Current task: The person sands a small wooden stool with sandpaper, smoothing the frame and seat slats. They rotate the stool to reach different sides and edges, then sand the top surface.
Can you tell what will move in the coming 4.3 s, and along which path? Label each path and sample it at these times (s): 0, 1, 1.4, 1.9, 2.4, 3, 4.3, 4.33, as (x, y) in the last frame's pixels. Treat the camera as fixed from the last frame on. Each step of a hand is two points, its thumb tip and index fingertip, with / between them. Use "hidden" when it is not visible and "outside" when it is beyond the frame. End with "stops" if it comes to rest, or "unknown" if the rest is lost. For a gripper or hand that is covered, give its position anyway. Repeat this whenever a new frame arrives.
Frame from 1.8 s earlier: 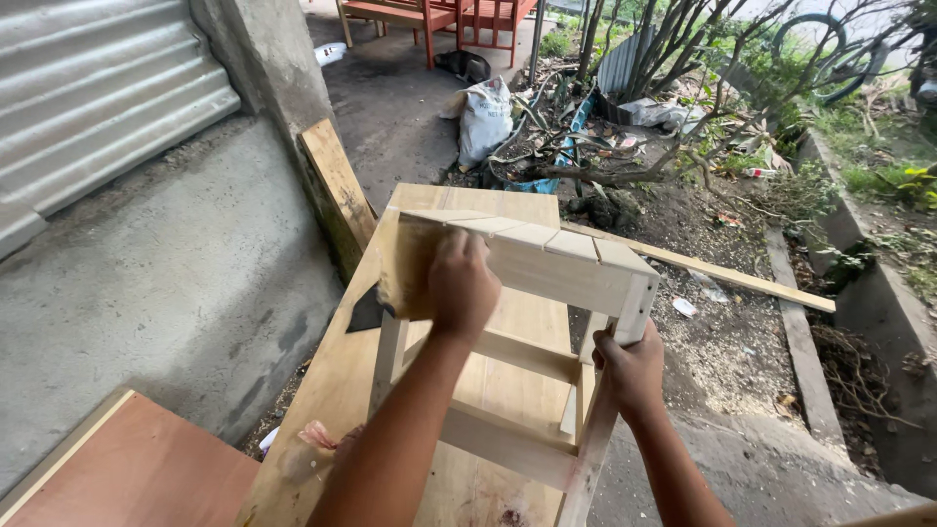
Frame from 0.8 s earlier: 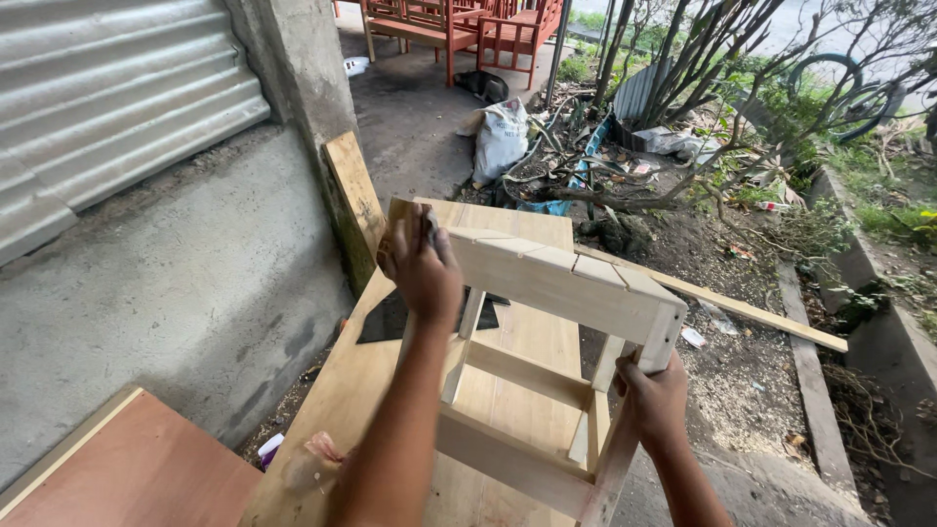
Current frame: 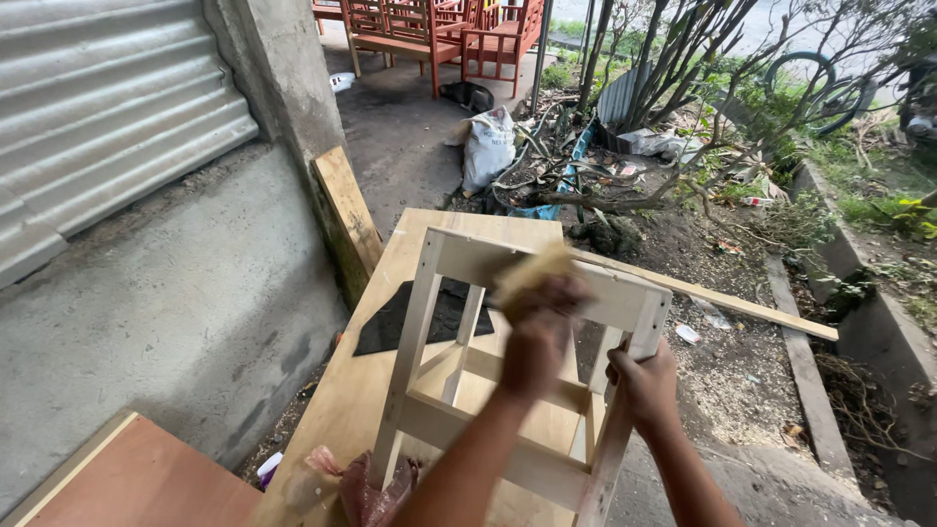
small wooden stool: (505, 359) (503, 365) (506, 363) (524, 353) (519, 361) (503, 366) (497, 368) (495, 367)
folded sandpaper with tan backing: (534, 278) (580, 261) (550, 245) (461, 216) (528, 238) (619, 333) (632, 365) (631, 367)
left hand: (536, 286)/(545, 282) (599, 290)/(597, 283) (579, 260)/(570, 265) (491, 233)/(481, 249) (559, 252)/(549, 249) (643, 386)/(660, 358) (596, 339)/(619, 349) (599, 342)/(621, 354)
right hand: (613, 353)/(621, 348) (604, 356)/(614, 348) (605, 354)/(617, 344) (610, 345)/(619, 337) (601, 384)/(611, 369) (577, 433)/(594, 402) (572, 457)/(638, 413) (570, 454)/(634, 411)

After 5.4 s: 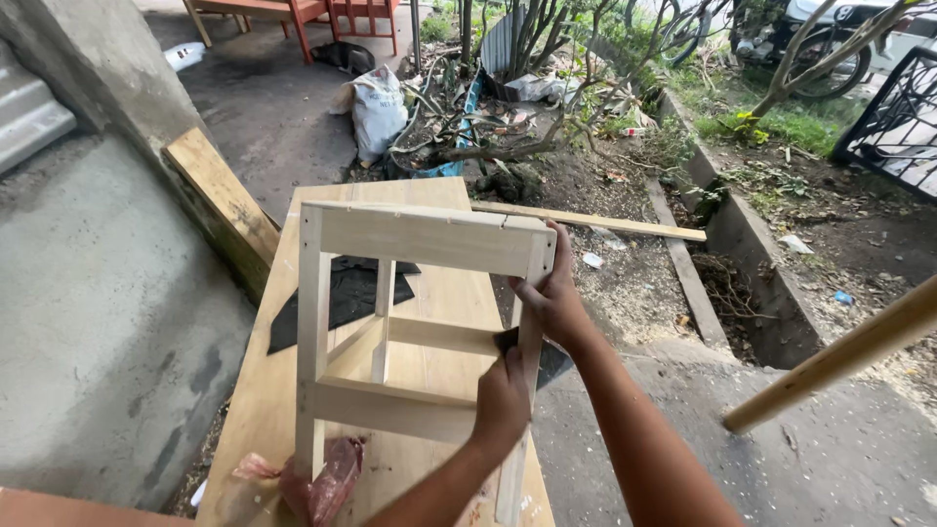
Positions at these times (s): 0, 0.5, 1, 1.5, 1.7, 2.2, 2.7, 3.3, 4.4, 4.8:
small wooden stool: (422, 334) (428, 317) (430, 308) (426, 304) (427, 302) (434, 300) (446, 293) (451, 289) (488, 285) (488, 292)
folded sandpaper with tan backing: (536, 356) (518, 302) (497, 326) (486, 381) (491, 355) (499, 342) (455, 349) (475, 336) (341, 329) (334, 389)
left hand: (518, 333)/(531, 339) (545, 343)/(535, 304) (529, 396)/(529, 384) (512, 413)/(522, 382) (519, 416)/(529, 389) (529, 387)/(532, 371) (465, 366)/(461, 349) (506, 349)/(495, 354) (354, 335)/(355, 346) (359, 415)/(351, 386)
right hand: (512, 280)/(550, 218) (522, 266)/(558, 205) (518, 273)/(560, 209) (515, 295)/(548, 239) (510, 289)/(535, 248) (514, 287)/(538, 252) (523, 289)/(544, 250) (532, 276)/(547, 259) (524, 312)/(555, 284) (392, 377)/(436, 350)

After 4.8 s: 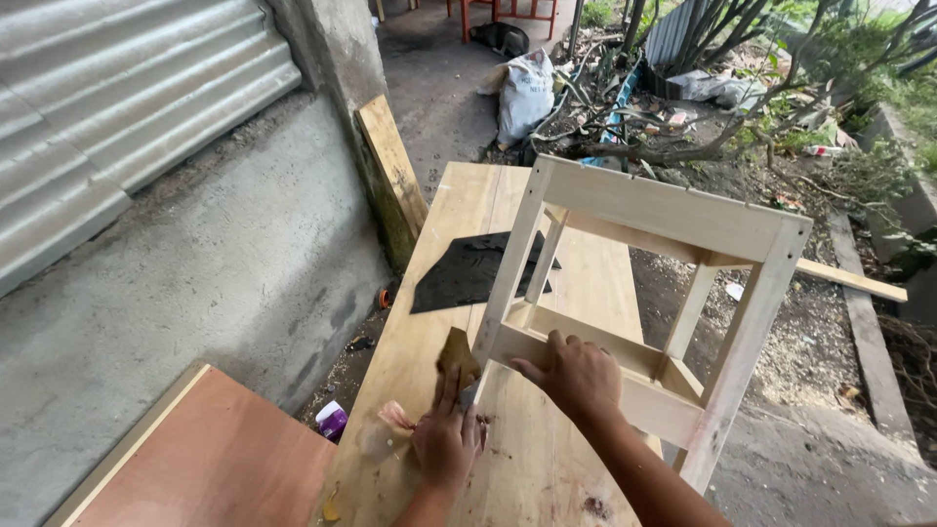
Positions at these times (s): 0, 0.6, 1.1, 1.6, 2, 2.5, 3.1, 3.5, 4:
small wooden stool: (632, 305) (642, 297) (640, 292) (640, 291) (647, 280) (645, 282) (650, 280) (644, 273) (637, 281)
folded sandpaper with tan backing: (458, 362) (501, 281) (502, 271) (498, 293) (509, 279) (465, 289) (490, 270) (484, 301) (496, 284)
left hand: (477, 393)/(474, 363) (502, 331)/(501, 298) (502, 326)/(504, 292) (497, 329)/(495, 298) (509, 301)/(505, 284) (468, 306)/(465, 313) (511, 312)/(509, 283) (500, 340)/(503, 307) (502, 323)/(502, 291)
right hand: (515, 365)/(561, 349) (527, 354)/(571, 346) (525, 343)/(569, 341) (527, 334)/(572, 333) (530, 335)/(578, 328) (530, 343)/(578, 334) (532, 357)/(575, 322) (539, 349)/(572, 320) (537, 349)/(571, 320)

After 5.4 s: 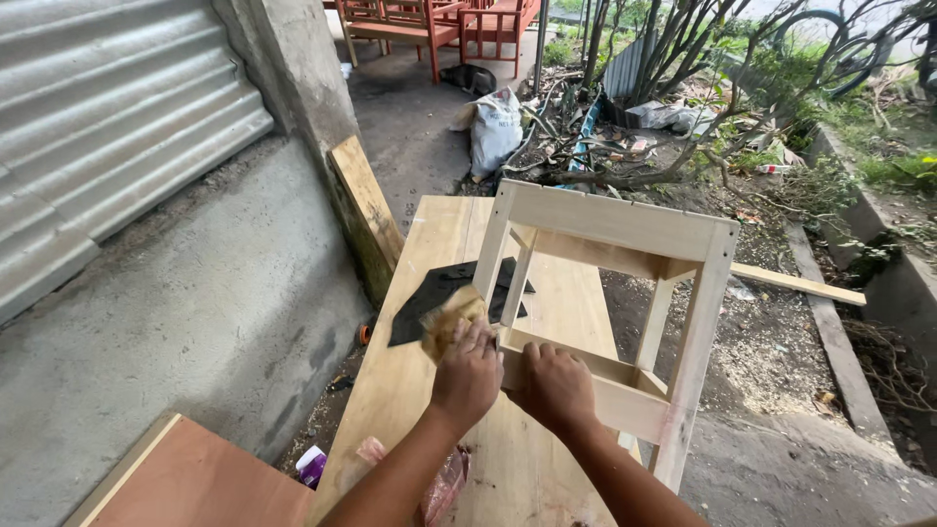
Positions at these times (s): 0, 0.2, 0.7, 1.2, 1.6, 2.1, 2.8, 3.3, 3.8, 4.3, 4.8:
small wooden stool: (600, 322) (602, 323) (596, 330) (593, 326) (612, 315) (615, 321) (615, 320) (615, 315) (605, 309) (603, 301) (596, 311)
folded sandpaper with tan backing: (455, 321) (478, 336) (464, 346) (475, 413) (437, 387) (449, 395) (473, 328) (467, 344) (473, 356) (456, 393) (457, 381)
left hand: (501, 355)/(490, 337) (516, 352)/(504, 357) (515, 359)/(507, 367) (479, 375)/(473, 383) (453, 406)/(441, 376) (459, 398)/(455, 366) (474, 348)/(471, 323) (473, 360)/(467, 338) (477, 374)/(477, 341) (463, 403)/(466, 368) (464, 385)/(463, 354)

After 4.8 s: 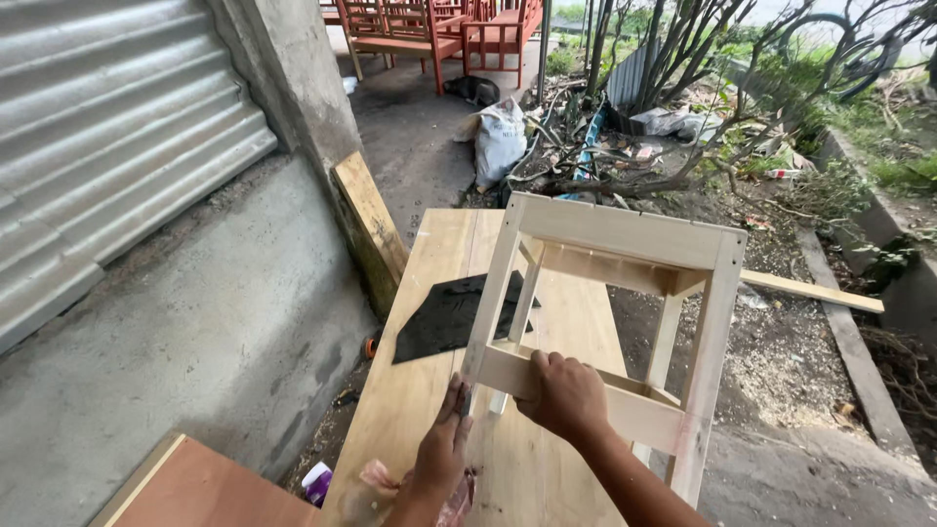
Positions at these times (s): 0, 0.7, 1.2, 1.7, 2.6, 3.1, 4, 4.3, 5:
small wooden stool: (603, 325) (591, 377) (573, 371) (564, 371) (568, 372) (558, 389) (567, 383) (564, 381) (545, 384)
folded sandpaper with tan backing: (463, 398) (478, 254) (457, 264) (451, 264) (440, 272) (437, 295) (429, 337) (442, 318) (572, 273)
left hand: (470, 402)/(469, 370) (492, 264)/(481, 256) (486, 268)/(462, 248) (526, 269)/(519, 234) (440, 273)/(454, 283) (449, 286)/(459, 303) (440, 335)/(457, 343) (450, 315)/(452, 332) (611, 311)/(622, 309)
right hand: (523, 396)/(543, 366) (505, 464)/(529, 407) (682, 344)/(693, 287) (678, 352)/(681, 297) (710, 317)/(679, 323) (701, 345)/(674, 353) (690, 329)/(665, 344) (689, 339)/(656, 348) (671, 380)/(656, 374)

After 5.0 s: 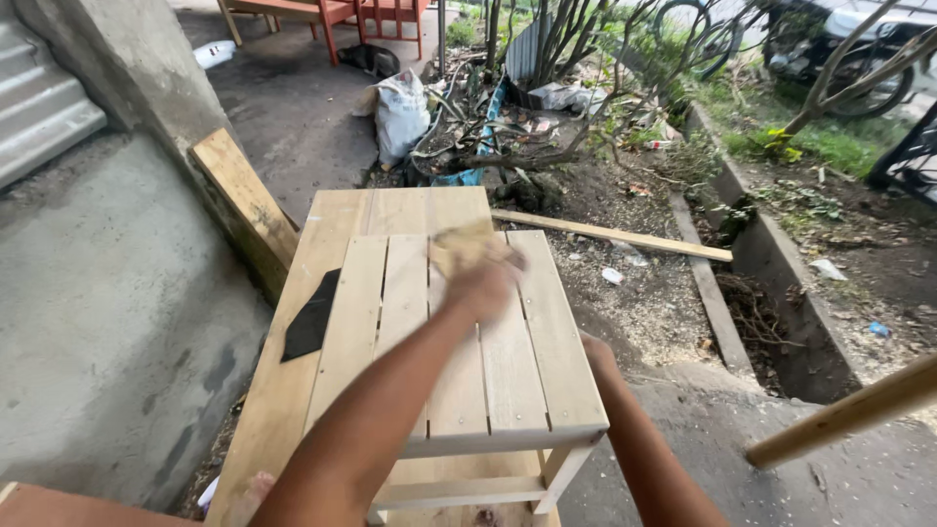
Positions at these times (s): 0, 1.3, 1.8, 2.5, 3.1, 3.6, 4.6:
small wooden stool: (451, 359) (440, 351) (449, 356) (448, 357) (429, 363) (405, 361) (389, 357)
folded sandpaper with tan backing: (466, 249) (540, 310) (630, 255) (598, 351) (558, 306) (535, 302) (509, 312)
left hand: (503, 283)/(515, 279) (574, 360)/(579, 345) (549, 242)/(550, 232) (505, 299)/(495, 265) (488, 296)/(481, 265) (480, 299)/(469, 266) (454, 292)/(444, 260)
right hand: (563, 341)/(550, 337) (574, 325)/(563, 323) (625, 297)/(616, 295) (595, 357)/(559, 361) (557, 316)/(524, 330) (534, 309)/(501, 322) (509, 310)/(475, 322)

